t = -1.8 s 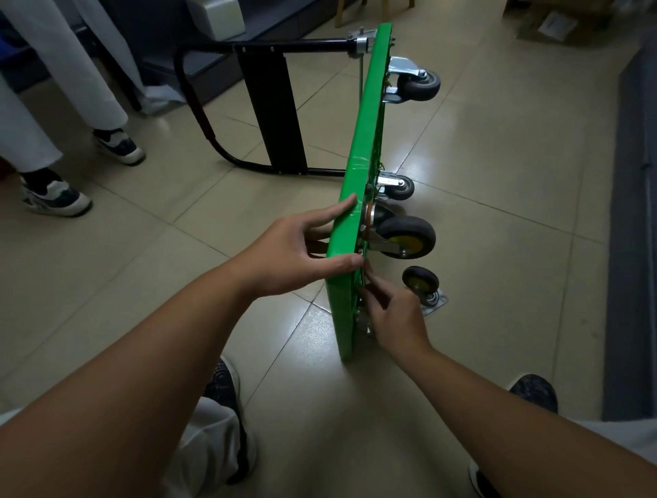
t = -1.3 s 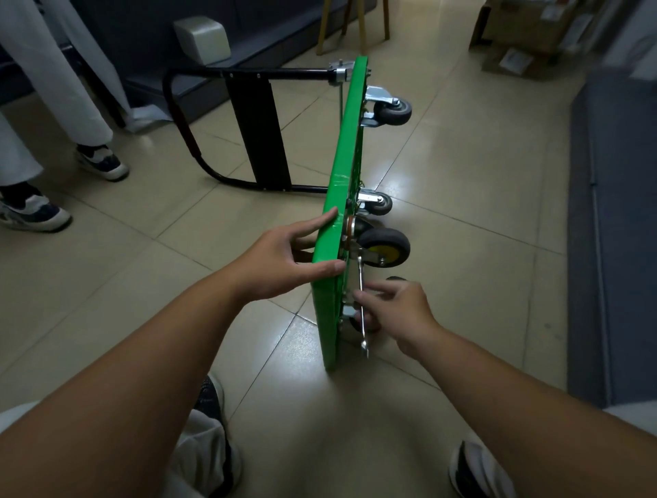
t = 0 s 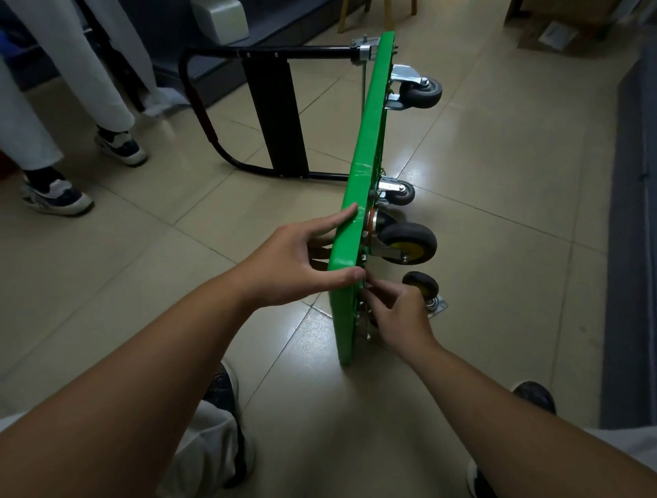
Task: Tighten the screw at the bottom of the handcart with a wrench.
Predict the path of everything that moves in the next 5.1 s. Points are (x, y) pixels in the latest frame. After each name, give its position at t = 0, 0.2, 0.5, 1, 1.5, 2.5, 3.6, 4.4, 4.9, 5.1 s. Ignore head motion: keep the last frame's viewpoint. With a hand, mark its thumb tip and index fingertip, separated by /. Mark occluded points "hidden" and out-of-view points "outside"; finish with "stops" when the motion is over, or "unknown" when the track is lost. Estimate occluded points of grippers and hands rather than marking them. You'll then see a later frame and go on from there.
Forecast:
silver open-ended wrench: (364, 306) (373, 311) (385, 320) (394, 281) (390, 256) (370, 316) (369, 290) (370, 304) (382, 351) (387, 367)
left hand: (358, 274)/(356, 199) (358, 274)/(356, 200) (361, 274)/(358, 200) (336, 231)/(355, 202) (342, 242)/(355, 202) (359, 266)/(355, 200) (358, 271)/(353, 197) (364, 270)/(354, 198) (358, 288)/(348, 199) (362, 287)/(348, 203)
right hand: (364, 293)/(361, 272) (367, 291)/(359, 276) (375, 310)/(378, 291) (373, 248)/(365, 251) (369, 232)/(359, 240) (369, 319)/(371, 282) (364, 267)/(362, 254) (363, 293)/(366, 280) (375, 341)/(389, 339) (383, 369)/(392, 361)

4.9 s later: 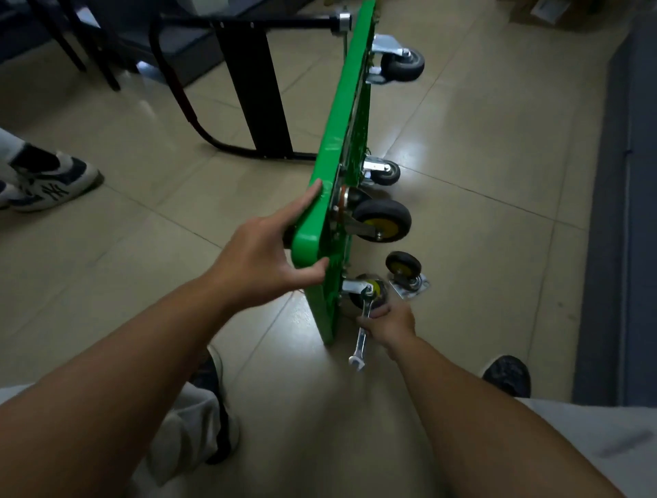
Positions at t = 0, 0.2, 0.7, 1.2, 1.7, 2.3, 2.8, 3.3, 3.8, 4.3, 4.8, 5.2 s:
silver open-ended wrench: (362, 331) (369, 346) (387, 377) (380, 368) stops
right hand: (357, 321)/(370, 318) (366, 348)/(375, 341) (392, 378)/(390, 375) (384, 370)/(380, 374) (371, 239)/(380, 246) (342, 207)/(347, 205) (338, 220)/(339, 214) (338, 211)/(337, 207) (335, 227)/(341, 210) (336, 228)/(338, 211) (338, 214)/(337, 211) (335, 218)/(339, 210)

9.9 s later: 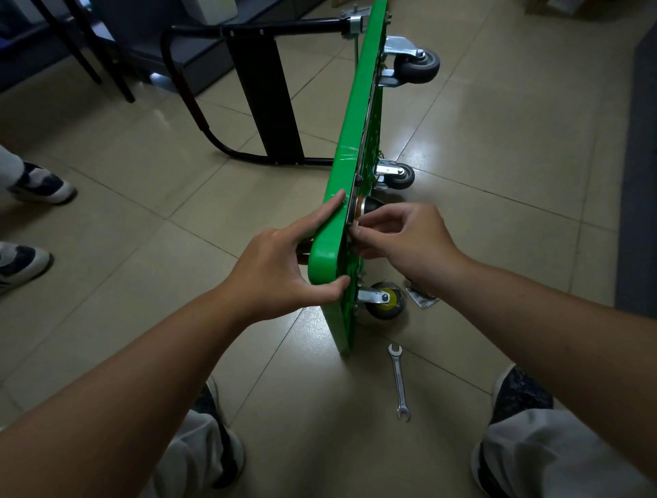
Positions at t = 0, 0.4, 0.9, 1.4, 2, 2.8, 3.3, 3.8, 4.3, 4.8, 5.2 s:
silver open-ended wrench: (399, 382) (399, 382) (399, 382) (399, 382) (399, 382) (399, 382) (399, 382) (399, 382) (399, 377) (389, 283) (382, 269)
small metal nut: (353, 224) (354, 224) (352, 226) (393, 302) (383, 354) (379, 369) stops
left hand: (348, 285)/(341, 189) (349, 285)/(341, 190) (349, 286)/(342, 189) (328, 279)/(325, 184) (328, 275)/(318, 188) (330, 275)/(325, 187) (336, 277)/(330, 178) (333, 275)/(324, 184) (331, 273)/(325, 184) (337, 277)/(331, 181) (342, 262)/(337, 184)
right hand: (354, 232)/(357, 226) (358, 224)/(359, 223) (352, 238)/(359, 225) (393, 310)/(389, 297) (382, 357)/(383, 350) (392, 347)/(393, 344) (390, 312)/(397, 322) (388, 380)/(406, 376) (387, 391)/(399, 393) (400, 294)/(381, 280) (397, 278)/(386, 257)

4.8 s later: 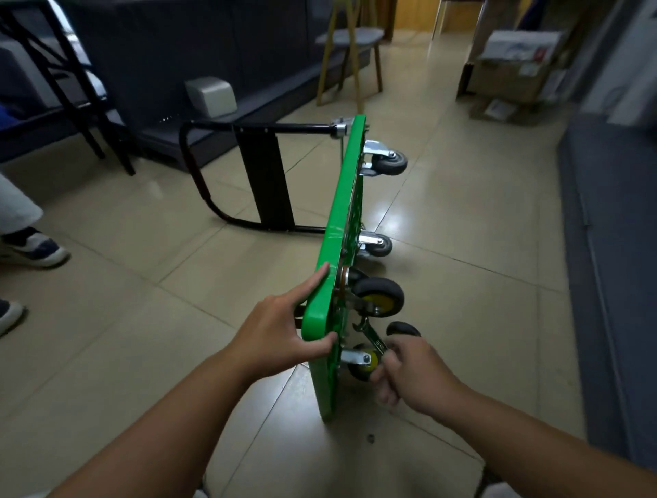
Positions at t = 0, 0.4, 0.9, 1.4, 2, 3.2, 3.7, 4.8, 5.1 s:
silver open-ended wrench: (379, 346) (372, 332) (351, 332) (343, 374) (364, 372) (338, 367) (351, 359) (342, 348) (347, 332)
left hand: (336, 341)/(331, 260) (342, 328)/(335, 263) (327, 317)/(334, 264) (342, 338)/(335, 265) (342, 337)/(332, 263) (340, 329)/(332, 261) (342, 331)/(332, 262) stops
right hand: (389, 355)/(371, 343) (386, 341)/(375, 322) (355, 345)/(352, 322) (342, 374)/(342, 330) (366, 386)/(354, 346) (338, 368)/(334, 334) (352, 367)/(341, 345) (335, 341)/(338, 327) (334, 327)/(331, 330)

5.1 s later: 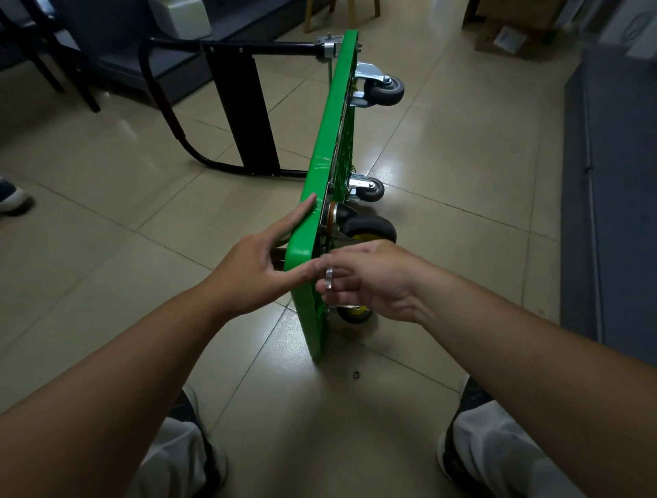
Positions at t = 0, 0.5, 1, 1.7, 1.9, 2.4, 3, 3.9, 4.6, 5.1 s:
silver open-ended wrench: (330, 270) (337, 267) (328, 300) (343, 304) (335, 293) (326, 275) (329, 308) (383, 356) (373, 374) (373, 374)
left hand: (327, 263)/(315, 191) (288, 227)/(316, 196) (319, 247)/(314, 191) (307, 233)/(313, 190) (291, 224)/(314, 192) (296, 224)/(312, 191) (323, 263)/(313, 190) (330, 274)/(308, 193) (327, 272)/(306, 195) (330, 279)/(308, 189)
right hand: (315, 265)/(313, 269) (325, 255)/(318, 260) (327, 311)/(327, 270) (341, 311)/(338, 285) (333, 290)/(337, 274) (321, 268)/(323, 261) (326, 310)/(328, 288) (391, 369)/(389, 364) (385, 396)/(381, 386) (336, 293)/(331, 298)

